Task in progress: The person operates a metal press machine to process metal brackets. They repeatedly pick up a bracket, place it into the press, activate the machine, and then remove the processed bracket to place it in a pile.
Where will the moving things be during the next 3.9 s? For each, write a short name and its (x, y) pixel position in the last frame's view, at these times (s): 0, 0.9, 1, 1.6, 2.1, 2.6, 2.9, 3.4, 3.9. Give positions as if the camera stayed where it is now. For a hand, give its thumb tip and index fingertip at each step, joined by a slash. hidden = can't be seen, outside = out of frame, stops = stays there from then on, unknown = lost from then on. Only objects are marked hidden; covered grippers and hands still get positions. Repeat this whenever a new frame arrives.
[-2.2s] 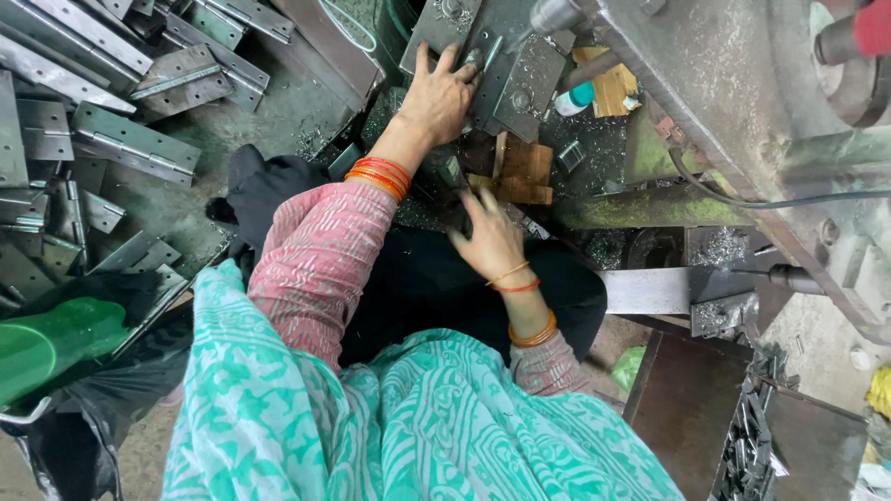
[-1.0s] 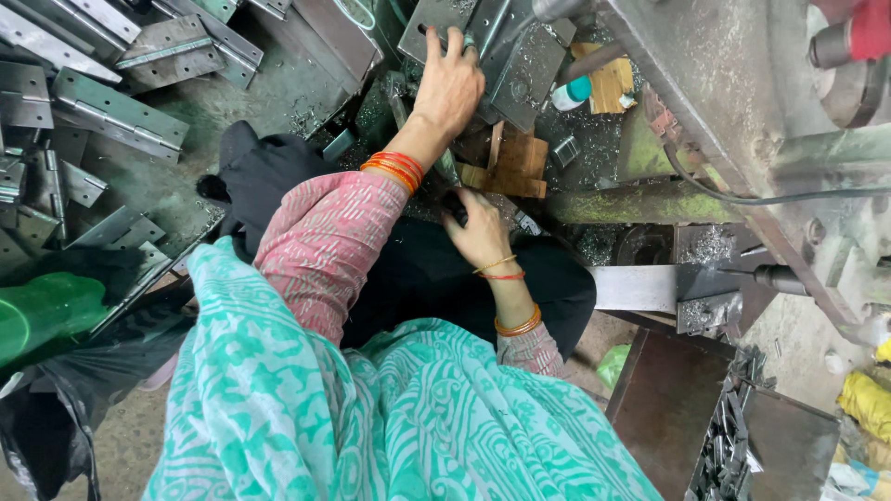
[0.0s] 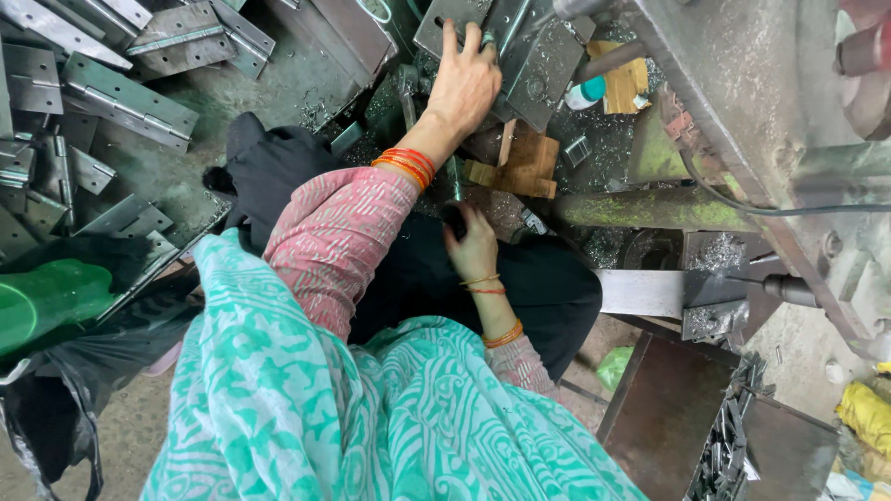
metal lever with black knob: (454, 181) (458, 177) (462, 170) (459, 172) (454, 192) (442, 159) (437, 153) (438, 153) (453, 152)
steel hinge: (511, 33) (516, 21) (516, 24) (522, 16) (529, 6) (262, 68) (102, 105) hidden hidden
left hand: (486, 81)/(482, 72) (487, 78)/(485, 67) (491, 72)/(486, 64) (490, 75)/(490, 52) (498, 54)/(500, 30) (299, 42)/(291, 11) (163, 136)/(174, 111) (169, 146)/(174, 144) (216, 98)/(235, 85)
right hand: (444, 222)/(455, 199) (452, 221)/(461, 192) (457, 217)/(468, 191) (454, 219)/(465, 190) (436, 236)/(444, 211) (446, 200)/(452, 180) (442, 198)/(448, 178) (441, 200)/(447, 182) (456, 197)/(462, 180)

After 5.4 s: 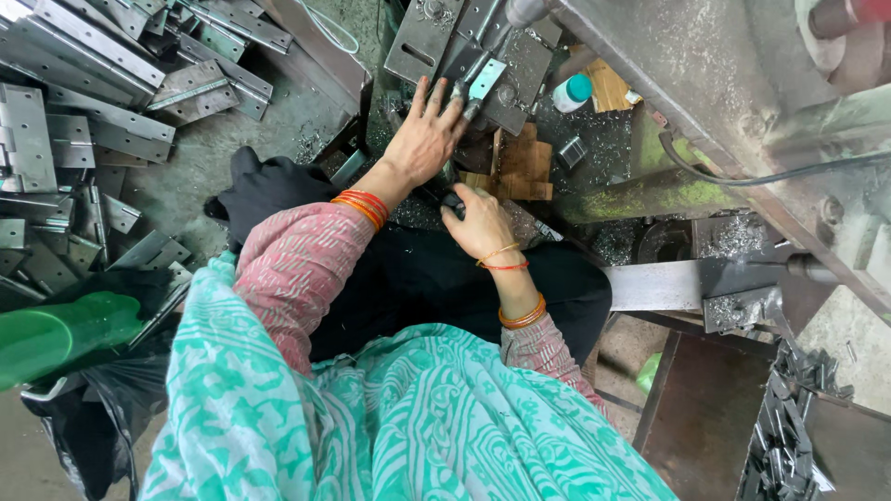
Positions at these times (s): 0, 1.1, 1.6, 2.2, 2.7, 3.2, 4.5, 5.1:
metal lever with black knob: (444, 173) (448, 177) (465, 183) (465, 183) (465, 183) (457, 163) (446, 176) (439, 183)
steel hinge: (472, 75) (468, 69) (475, 77) (474, 79) (475, 69) (480, 53) (476, 43) (477, 25)
left hand: (452, 139)/(466, 107) (453, 142)/(456, 113) (454, 136)/(460, 104) (447, 136)/(448, 105) (454, 135)/(448, 101) (452, 96)/(450, 82) (448, 98)/(446, 82) (456, 75)/(456, 55)
right hand: (442, 209)/(452, 189) (442, 213)/(457, 190) (456, 168)/(482, 107) (460, 166)/(485, 97) (458, 166)/(486, 89) (453, 213)/(477, 157) (441, 224)/(461, 185) (430, 238)/(439, 197)

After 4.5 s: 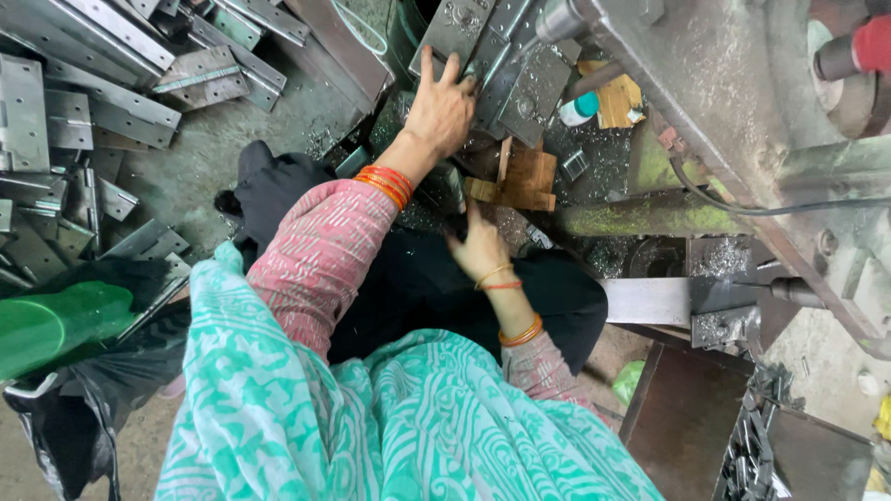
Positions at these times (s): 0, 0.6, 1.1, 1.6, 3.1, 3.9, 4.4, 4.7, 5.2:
metal lever with black knob: (454, 189) (447, 196) (444, 201) (452, 178) (467, 169) (478, 185) (478, 185) (472, 176) (461, 195)
steel hinge: (494, 61) (497, 44) (502, 36) (505, 40) (492, 80) (549, 85) (494, 75) stops
left hand: (463, 113)/(461, 97) (473, 91)/(473, 71) (480, 79)/(477, 71) (479, 94)/(477, 72) (468, 132)/(465, 117) (488, 79)/(489, 44) (474, 140)/(477, 97) (466, 122)/(486, 87) (466, 107)/(469, 90)
right hand: (447, 237)/(469, 200) (435, 251)/(446, 210) (435, 249)/(448, 215) (452, 227)/(462, 197) (466, 211)/(475, 187) (566, 131)/(578, 129) (485, 153)/(491, 129) (469, 223)/(480, 189) (450, 244)/(459, 210)

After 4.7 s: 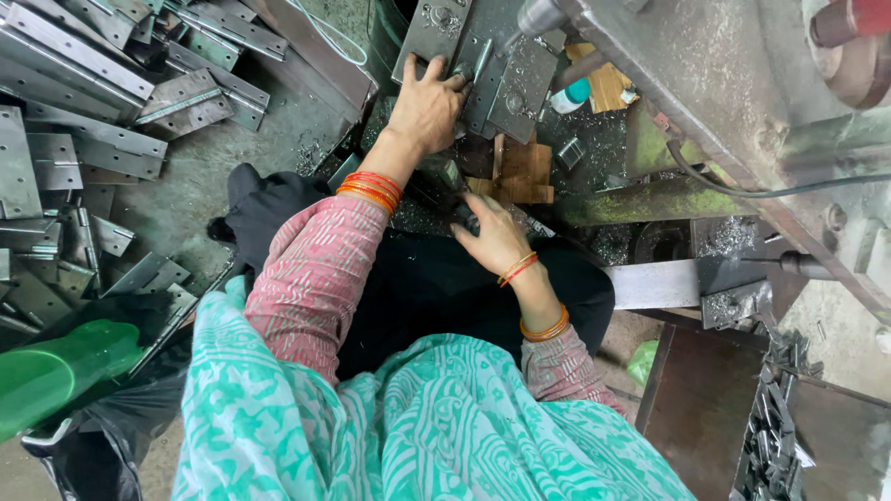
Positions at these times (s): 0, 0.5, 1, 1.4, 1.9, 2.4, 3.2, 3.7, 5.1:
metal lever with black knob: (455, 180) (447, 198) (437, 206) (438, 182) (440, 199) (433, 213) (401, 185) (399, 181) (443, 173)
steel hinge: (479, 72) (474, 69) (474, 44) (478, 42) (481, 39) (485, 29) (153, 110) hidden hidden
left hand: (447, 124)/(464, 86) (445, 108)/(447, 90) (452, 97)/(448, 86) (457, 88)/(453, 79) (457, 93)/(457, 63) (466, 81)/(464, 46) (188, 141)/(182, 125) (138, 164)/(155, 140) (432, 140)/(453, 102)
right hand: (456, 227)/(465, 192) (440, 248)/(447, 213) (426, 252)/(434, 223) (447, 231)/(454, 205) (434, 250)/(440, 218) (425, 259)/(432, 230) (422, 215)/(424, 193) (421, 216)/(424, 194) (445, 212)/(453, 186)

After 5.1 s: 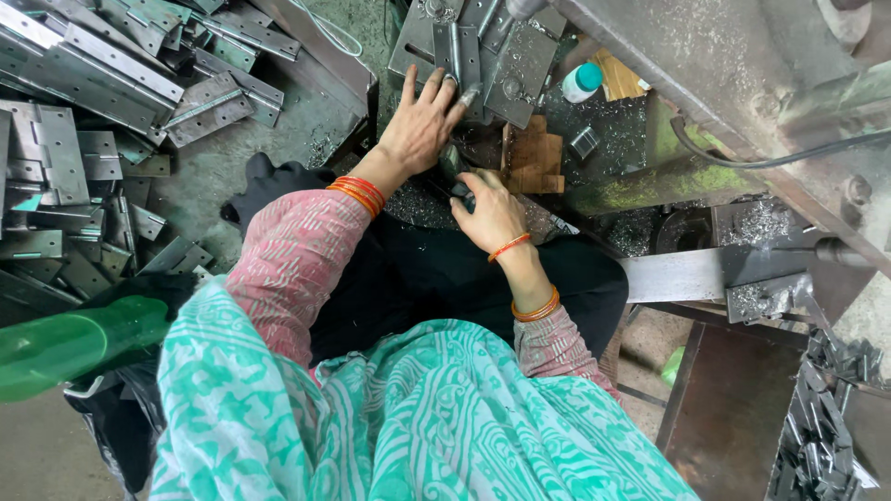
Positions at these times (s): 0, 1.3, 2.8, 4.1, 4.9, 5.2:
metal lever with black knob: (451, 163) (448, 190) (442, 182) (452, 171) (460, 174) (460, 174)
steel hinge: (457, 56) (477, 56) (487, 27) (471, 72) (516, 96) (468, 87)
left hand: (443, 133)/(463, 94) (453, 98)/(453, 81) (458, 81)/(460, 55) (441, 127)/(445, 99) (482, 75)/(488, 56) (433, 63)/(440, 27)
right hand: (453, 201)/(462, 177) (438, 240)/(446, 207) (442, 233)/(449, 198) (454, 216)/(460, 191) (527, 128)/(537, 120) (486, 134)/(491, 116)

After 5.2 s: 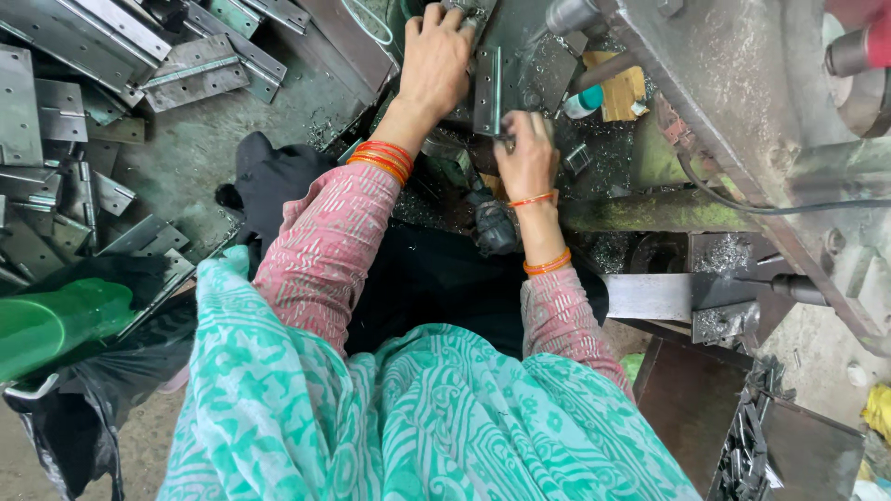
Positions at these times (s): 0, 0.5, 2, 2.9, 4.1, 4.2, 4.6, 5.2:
metal lever with black knob: (472, 178) (466, 176) (453, 187) (444, 204) (435, 167) (436, 168) (434, 159) (454, 167)
steel hinge: (490, 90) (500, 71) (508, 38) (517, 25) (171, 101) (154, 118) hidden hidden
left hand: (458, 62)/(469, 26) (474, 115)/(482, 80) (483, 76)/(485, 59) (493, 70)/(493, 45) (220, 113)/(217, 85) (218, 134)/(219, 101) (206, 198)/(207, 166) (245, 153)/(247, 132)
right hand: (502, 140)/(509, 123) (467, 216)/(485, 182) (449, 237)/(460, 207) (433, 246)/(439, 221) (444, 207)/(449, 189) (445, 209)/(449, 191) (440, 202)/(445, 184) (456, 210)/(463, 195)

